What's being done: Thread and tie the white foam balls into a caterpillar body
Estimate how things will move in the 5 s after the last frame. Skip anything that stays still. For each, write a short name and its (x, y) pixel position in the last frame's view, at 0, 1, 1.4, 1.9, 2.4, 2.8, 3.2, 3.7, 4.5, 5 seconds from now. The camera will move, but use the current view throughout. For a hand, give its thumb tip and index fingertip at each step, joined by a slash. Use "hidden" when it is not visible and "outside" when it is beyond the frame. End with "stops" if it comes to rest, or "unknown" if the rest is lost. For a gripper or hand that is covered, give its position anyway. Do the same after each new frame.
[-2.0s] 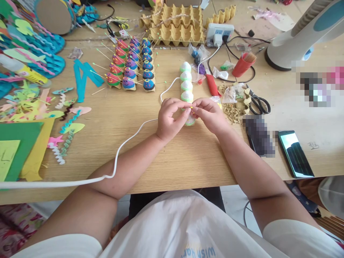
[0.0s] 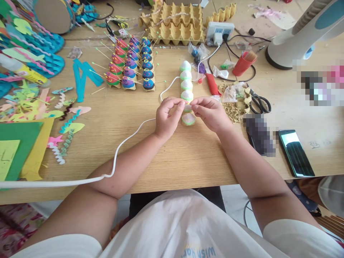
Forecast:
wooden toothpick: (190, 104) (191, 105) (191, 106) (193, 106) hidden hidden hidden hidden (192, 108) (196, 116)
left hand: (184, 101)/(186, 104) (187, 105)/(191, 108) (187, 106)/(191, 105) (191, 107)/(193, 106) (189, 105)/(191, 105) (188, 104)/(190, 106) (190, 105)/(190, 107) (189, 105)/(189, 106) (185, 102)/(187, 102) (186, 101)/(189, 103)
right hand: (189, 106)/(191, 104) (191, 105)/(192, 108) (191, 105)/(193, 108) (191, 106)/(192, 109) (191, 103)/(193, 111) (189, 106)/(191, 113) (188, 107)/(190, 111) (186, 108)/(189, 111) (189, 106)/(193, 110) (193, 116)/(194, 119)

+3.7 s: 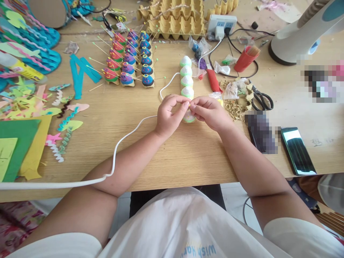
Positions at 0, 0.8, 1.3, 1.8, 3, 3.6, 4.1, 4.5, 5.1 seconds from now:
wooden toothpick: hidden (193, 105) (197, 114) (197, 114) hidden hidden (195, 117) (197, 117) (194, 114)
left hand: (190, 102)/(189, 103) (186, 98)/(188, 99) (186, 98)/(190, 100) (187, 97)/(190, 100) (153, 73)/(173, 84) (161, 75)/(177, 85) (172, 78)/(182, 91) (186, 89)/(187, 97) (188, 92)/(188, 99)
right hand: (187, 104)/(190, 108) (190, 103)/(194, 107) (193, 113)/(195, 117) (194, 116)/(190, 113) (175, 125)/(177, 130) (171, 127)/(177, 131) (194, 120)/(190, 118) (195, 118)/(192, 118) (191, 117)/(192, 114)

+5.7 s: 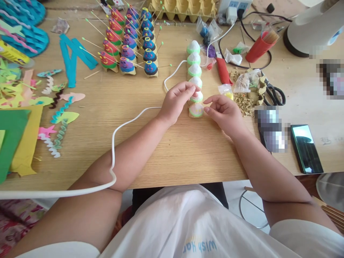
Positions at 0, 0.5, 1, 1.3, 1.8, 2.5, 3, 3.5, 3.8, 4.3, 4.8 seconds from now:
wooden toothpick: (205, 105) (204, 110) (203, 110) (203, 109) (203, 109) (218, 98) (225, 91) (209, 92) (207, 97) stops
left hand: (198, 80)/(197, 92) (196, 81)/(196, 92) (195, 80)/(197, 92) (195, 81)/(197, 92) (196, 81)/(195, 93) (196, 81)/(196, 90) (201, 89)/(199, 90) (207, 98)/(206, 93) (206, 97)/(204, 95) (205, 99)/(204, 93) (204, 98)/(203, 97)
right hand: (201, 108)/(203, 105) (200, 112)/(199, 112) (200, 111)/(198, 113) (199, 112)/(198, 112) (198, 111)/(197, 112) (215, 97)/(221, 97) (216, 86)/(216, 88) (209, 88)/(206, 85) (212, 87)/(205, 89) (210, 90)/(207, 102) (210, 91)/(207, 105)

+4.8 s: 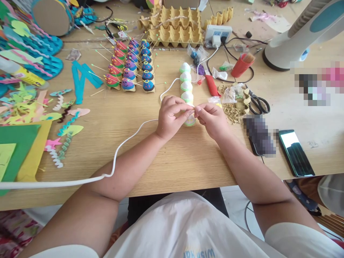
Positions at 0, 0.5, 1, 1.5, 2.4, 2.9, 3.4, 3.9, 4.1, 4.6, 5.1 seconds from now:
wooden toothpick: (193, 109) (208, 102) hidden hidden (194, 111) (193, 110) (193, 112) (190, 111) (194, 109) stops
left hand: (194, 110)/(193, 109) (192, 106)/(191, 105) (194, 107)/(190, 108) (188, 102)/(188, 108) (192, 107)/(190, 114) (191, 105)/(187, 115) (192, 104)/(187, 116) (180, 100)/(190, 114) (178, 98)/(191, 112) (195, 109)/(194, 106) (196, 110)/(194, 110)
right hand: (196, 105)/(196, 115) (206, 94)/(209, 101) (208, 90)/(211, 108) (204, 95)/(208, 110) (188, 111)/(190, 112) (188, 111)/(190, 113) (188, 115)/(189, 113) (191, 113)/(186, 114) (193, 108)/(193, 111) (197, 104)/(196, 112) (195, 106)/(196, 114)

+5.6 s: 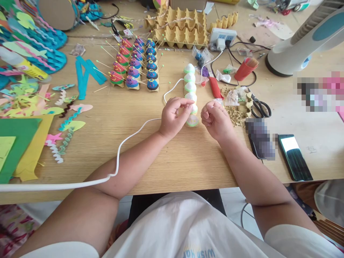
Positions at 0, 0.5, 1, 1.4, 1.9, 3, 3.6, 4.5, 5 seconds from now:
left hand: (194, 104)/(194, 104) (193, 103)/(192, 102) (192, 101)/(191, 102) (192, 102)/(192, 103) (194, 106)/(195, 107) (197, 107)/(195, 109) (198, 109)/(196, 110) stops
right hand: (205, 101)/(209, 112) (204, 103)/(204, 110) (206, 102)/(205, 113) (203, 105)/(202, 112) (203, 104)/(202, 112) (200, 106)/(201, 111) (200, 106)/(202, 112) (200, 106)/(203, 112) (203, 103)/(202, 111)

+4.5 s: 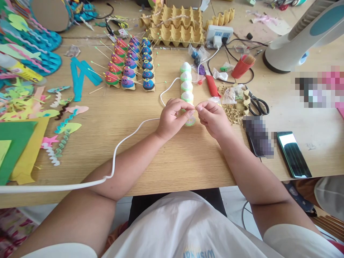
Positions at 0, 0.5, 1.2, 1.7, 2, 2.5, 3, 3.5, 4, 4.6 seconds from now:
wooden toothpick: (195, 108) (195, 108) (195, 109) (195, 109) (195, 109) (198, 106) (193, 121) (190, 123) (191, 122) (199, 116)
left hand: (195, 110)/(193, 110) (195, 110)/(193, 110) (194, 110)/(194, 110) (195, 110)/(193, 110) (195, 110)/(194, 108) (187, 102)/(189, 102) (185, 109)/(188, 106) (183, 112)/(188, 106) (186, 110)/(189, 105) (198, 117)/(196, 115)
right hand: (195, 105)/(199, 111) (198, 102)/(198, 110) (197, 104)/(199, 112) (197, 103)/(200, 111) (196, 105)/(199, 111) (194, 101)/(201, 109) (191, 118)/(197, 125) (186, 122)/(193, 126) (188, 120)/(194, 125) (202, 110)/(204, 118)

